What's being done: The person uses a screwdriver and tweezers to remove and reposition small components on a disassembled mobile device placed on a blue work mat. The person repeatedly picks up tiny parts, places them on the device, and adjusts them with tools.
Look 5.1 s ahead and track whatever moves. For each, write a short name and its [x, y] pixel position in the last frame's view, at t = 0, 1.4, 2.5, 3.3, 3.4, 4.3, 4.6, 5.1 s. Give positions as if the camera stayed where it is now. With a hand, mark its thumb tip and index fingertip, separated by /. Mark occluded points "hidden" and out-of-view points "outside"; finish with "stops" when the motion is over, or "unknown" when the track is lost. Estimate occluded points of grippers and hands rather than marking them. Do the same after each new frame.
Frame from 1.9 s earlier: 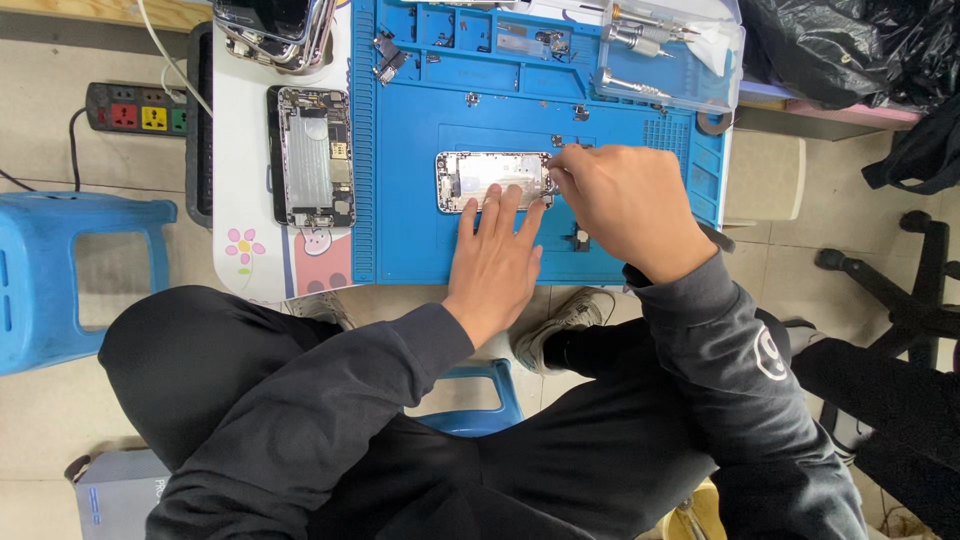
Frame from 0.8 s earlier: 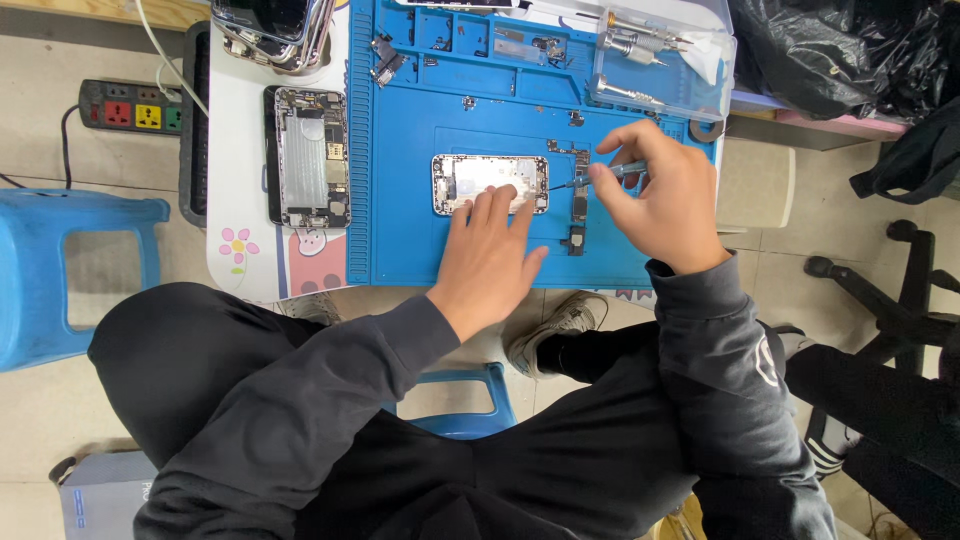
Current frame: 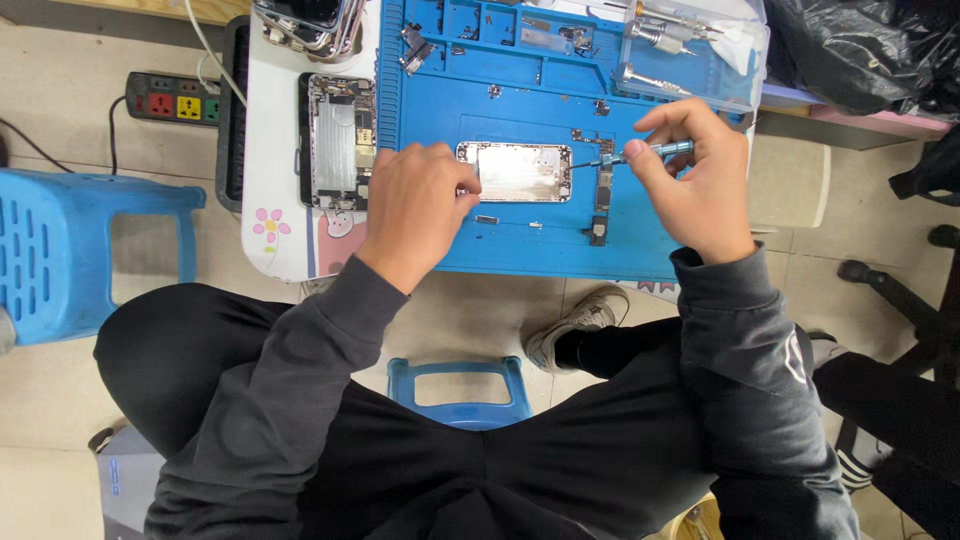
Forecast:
blue precision screwdriver: [645, 153] [741, 163] [712, 158] stops
curved metal tweezers: hidden [683, 228] [657, 191] [595, 197] [596, 196] [601, 204] [604, 193] [603, 185]
small black phone component: hidden hidden hidden hidden hidden [562, 194] [557, 183] [559, 162]
left hand: [476, 194]/[473, 198] [518, 204]/[521, 147] [508, 200]/[525, 148] [539, 192]/[545, 192] [538, 192]/[545, 193] [536, 198]/[548, 190] [545, 185]/[551, 180] [559, 166]/[563, 160]
right hand: [634, 139]/[639, 131] [742, 177]/[743, 158] [654, 190]/[645, 183] [593, 196]/[591, 187] [592, 195]/[588, 187] [591, 199]/[582, 192] [597, 190]/[588, 181] [592, 178]/[581, 164]

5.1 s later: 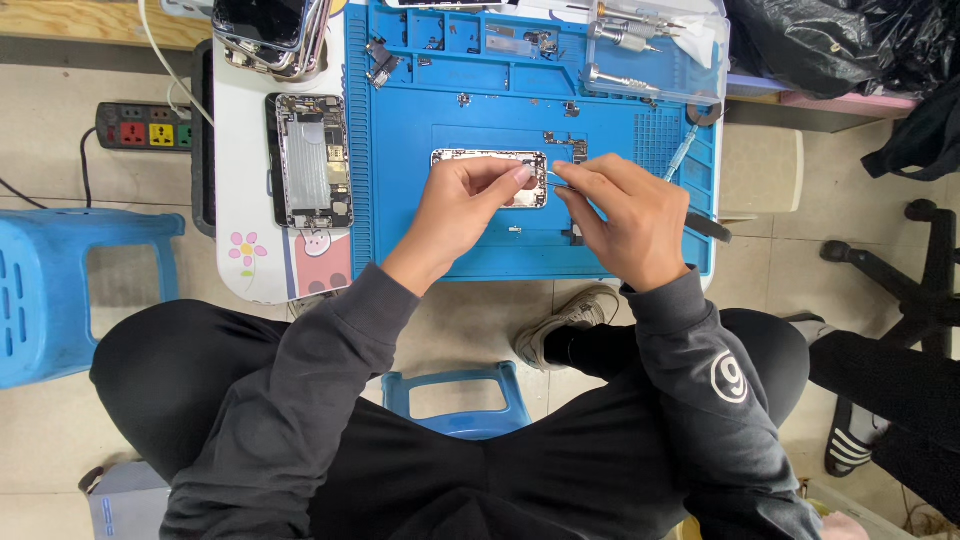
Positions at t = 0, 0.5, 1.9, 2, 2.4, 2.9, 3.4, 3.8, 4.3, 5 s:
curved metal tweezers: [576, 187] [593, 174] [594, 296] [600, 298] [606, 296] [629, 257] [629, 257] [630, 255] [631, 251] [637, 211]
small black phone component: [531, 168] [533, 168] [563, 229] [564, 231] [565, 227] [559, 209] [559, 213] [560, 208] [563, 214] [556, 200]
left hand: [530, 172]/[535, 166] [526, 177]/[530, 163] [552, 230]/[569, 210] [556, 238]/[571, 217] [555, 229]/[572, 209] [547, 218]/[560, 196] [551, 223]/[563, 206] [552, 219]/[566, 198] [552, 218]/[560, 211] [553, 211]/[554, 205]
right hand: [564, 181]/[551, 169] [551, 177]/[547, 173] [586, 225]/[580, 225] [580, 226]/[584, 224] [574, 223]/[586, 218] [569, 213]/[574, 199] [567, 212]/[569, 202] [565, 211]/[571, 199] [565, 214]/[569, 209] [562, 205]/[568, 201]

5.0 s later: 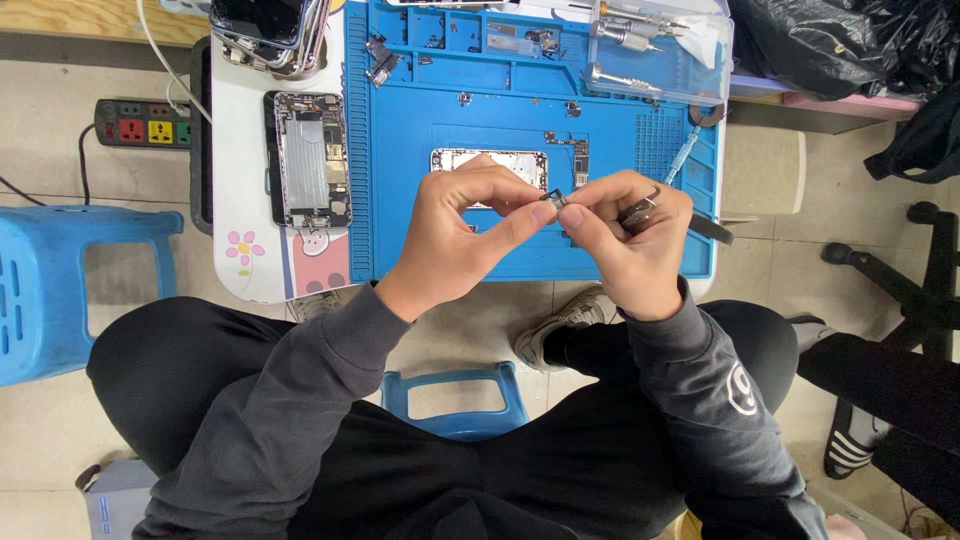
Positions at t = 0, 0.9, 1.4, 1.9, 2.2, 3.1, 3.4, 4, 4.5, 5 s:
curved metal tweezers: [638, 212] [629, 195] [615, 201] [601, 217] [604, 198] [590, 180] [617, 164] [607, 171] [609, 172] [584, 189]
small black phone component: [555, 199] [556, 199] [549, 207] [556, 215] [557, 194] [547, 178] [534, 191] hidden hidden [539, 199]
left hand: [552, 211]/[553, 205] [544, 210]/[549, 205] [536, 212]/[546, 212] [541, 218]/[549, 221] [544, 199]/[552, 203] [538, 181]/[545, 180] [519, 187]/[523, 193] [528, 193]/[530, 208] [527, 191]/[527, 201] [525, 199]/[530, 203]
right hand: [561, 205]/[567, 201] [562, 200]/[564, 195] [555, 210]/[558, 206] [562, 218]/[563, 218] [568, 200]/[565, 199] [564, 189]/[561, 186] [589, 164]/[579, 162] [596, 172]/[581, 175] [591, 172]/[577, 176] [572, 193]/[562, 190]

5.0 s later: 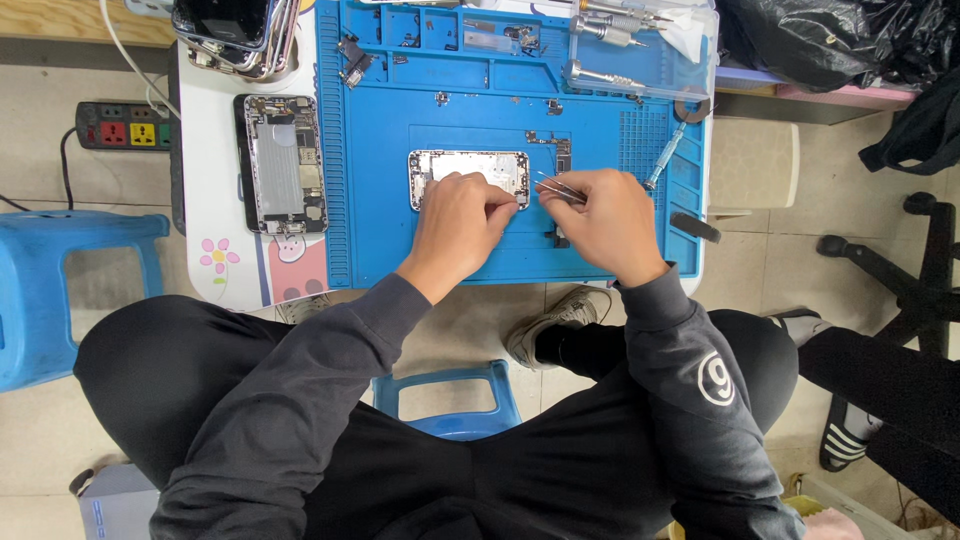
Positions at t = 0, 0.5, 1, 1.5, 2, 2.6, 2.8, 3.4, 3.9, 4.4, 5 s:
curved metal tweezers: [566, 191] [554, 188] [555, 181] [553, 178] [545, 175] [536, 172] [536, 172] [548, 169] [542, 169] [544, 165] [552, 169]
left hand: [506, 201]/[512, 205] [507, 206]/[514, 203] [511, 210]/[516, 204] [510, 213]/[514, 207] [508, 224]/[512, 211] [491, 211]/[501, 207] [491, 211]/[501, 207] [500, 221]/[509, 208] stops
right hand: [553, 195]/[543, 192] [548, 200]/[540, 206] [539, 194]/[541, 200] [537, 192]/[545, 203] [524, 188]/[544, 201] [518, 189]/[543, 201] [518, 192]/[542, 201] [527, 187]/[549, 204] [521, 188]/[547, 205] [525, 189]/[545, 200] [533, 190]/[544, 203]

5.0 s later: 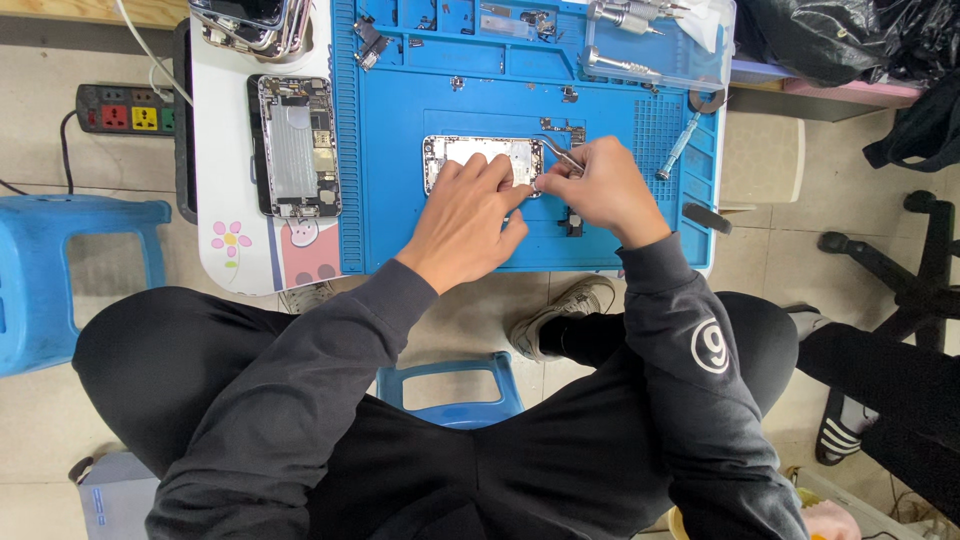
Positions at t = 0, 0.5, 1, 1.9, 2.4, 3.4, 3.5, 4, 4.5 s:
curved metal tweezers: [567, 158] [572, 157] [567, 147] [571, 146] [573, 147] [626, 166] [627, 168] [628, 221] [628, 221]
left hand: [515, 213]/[525, 199] [523, 178]/[529, 178] [519, 178]/[530, 178] [527, 179]/[537, 177] [525, 178]/[534, 179] [526, 179]/[531, 182] [526, 179]/[533, 184] [525, 179]/[530, 186] [507, 171]/[517, 202]
right hand: [547, 179]/[557, 192] [551, 179]/[559, 189] [552, 180]/[559, 188] [550, 176]/[559, 190] [555, 174]/[562, 192] [625, 168]/[632, 165] [625, 168]/[633, 164] [671, 152]/[683, 135] [707, 140]/[679, 131]

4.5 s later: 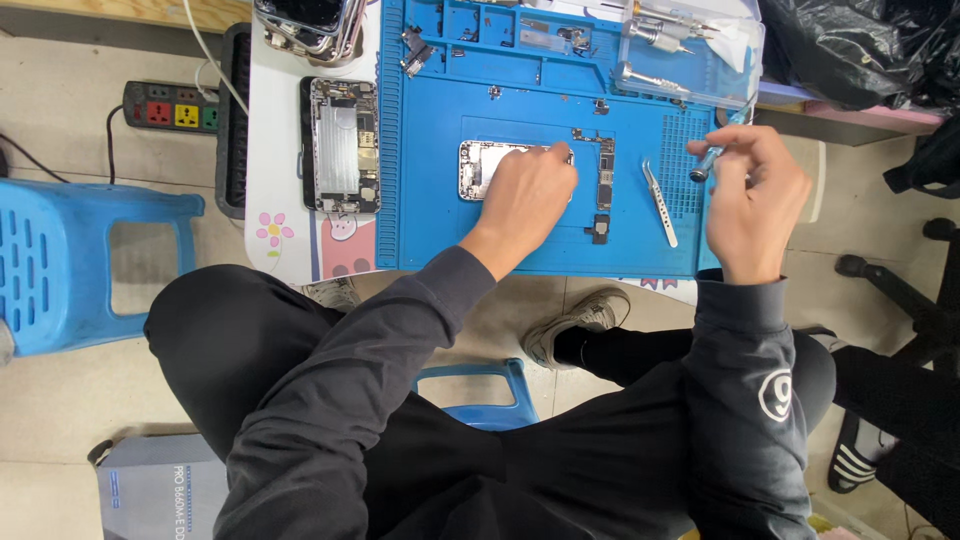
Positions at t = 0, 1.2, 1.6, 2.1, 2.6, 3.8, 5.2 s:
blue precision screwdriver: [706, 160] [569, 165] [572, 170] [623, 145] [670, 130] [671, 163] [687, 160]
left hand: [535, 179]/[544, 209] [439, 218]/[433, 227] [450, 208]/[445, 229] [483, 188]/[482, 194] [553, 159]/[559, 198] [581, 182]/[588, 177] [555, 206]/[555, 182]
right hand: [736, 155]/[708, 145] [603, 149]/[565, 156] [606, 151]/[567, 160] [666, 130]/[610, 138] [701, 118]/[651, 121] [640, 161]/[633, 164] [657, 152]/[651, 160]

